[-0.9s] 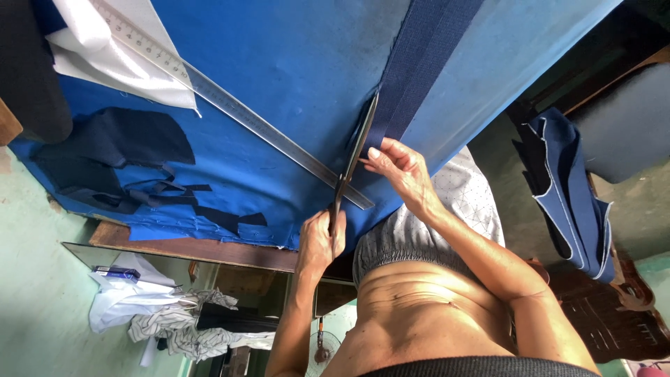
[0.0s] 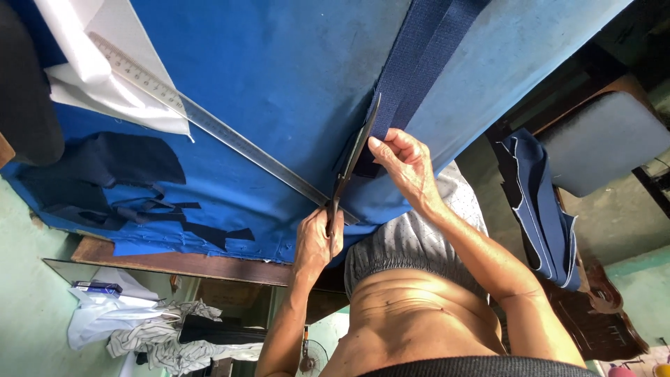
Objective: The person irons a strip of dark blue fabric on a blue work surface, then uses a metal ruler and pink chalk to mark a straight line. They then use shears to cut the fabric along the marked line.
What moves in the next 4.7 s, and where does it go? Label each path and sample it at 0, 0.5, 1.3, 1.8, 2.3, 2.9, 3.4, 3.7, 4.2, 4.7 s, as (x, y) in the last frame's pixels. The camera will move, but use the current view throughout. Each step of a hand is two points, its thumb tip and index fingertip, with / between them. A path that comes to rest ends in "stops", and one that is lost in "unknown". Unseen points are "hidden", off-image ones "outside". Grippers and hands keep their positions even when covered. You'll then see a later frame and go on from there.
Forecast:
large metal shears: (344, 176) (344, 175) (348, 165) (348, 162) (347, 169) (345, 166) (353, 151) stops
dark blue fabric strip: (421, 61) (425, 54) (438, 29) (441, 25) (442, 20) (445, 15) (451, 9) stops
left hand: (341, 211)/(336, 223) (341, 212)/(336, 229) (347, 198)/(341, 211) (346, 195)/(341, 209) (342, 209)/(337, 226) (344, 198)/(338, 208) (349, 185)/(341, 203) (347, 182)/(339, 200) (352, 190)/(344, 210) (351, 186)/(344, 201)
right hand: (372, 142)/(372, 141) (375, 141)/(374, 141) (382, 125)/(381, 125) (383, 125)/(382, 123) (392, 110)/(387, 108) (390, 110)/(392, 109) (387, 112)/(393, 118) stops

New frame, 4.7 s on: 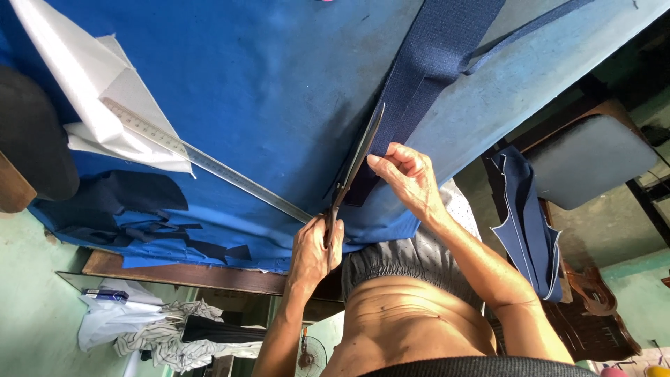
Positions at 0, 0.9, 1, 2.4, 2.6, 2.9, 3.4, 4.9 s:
large metal shears: (344, 188) (342, 189) (343, 185) (315, 221) (324, 225) (422, 190) (573, 135) (590, 96)
dark blue fabric strip: (429, 69) (432, 66) (431, 65) hidden (442, 127) (442, 127) (442, 127) (461, 116)
left hand: (340, 221)/(334, 233) (339, 223)/(332, 236) (340, 218)/(332, 233) (322, 262)/(319, 257) (334, 263)/(331, 264) (444, 239)/(449, 255) (625, 185)/(622, 207) (655, 144)/(666, 167)

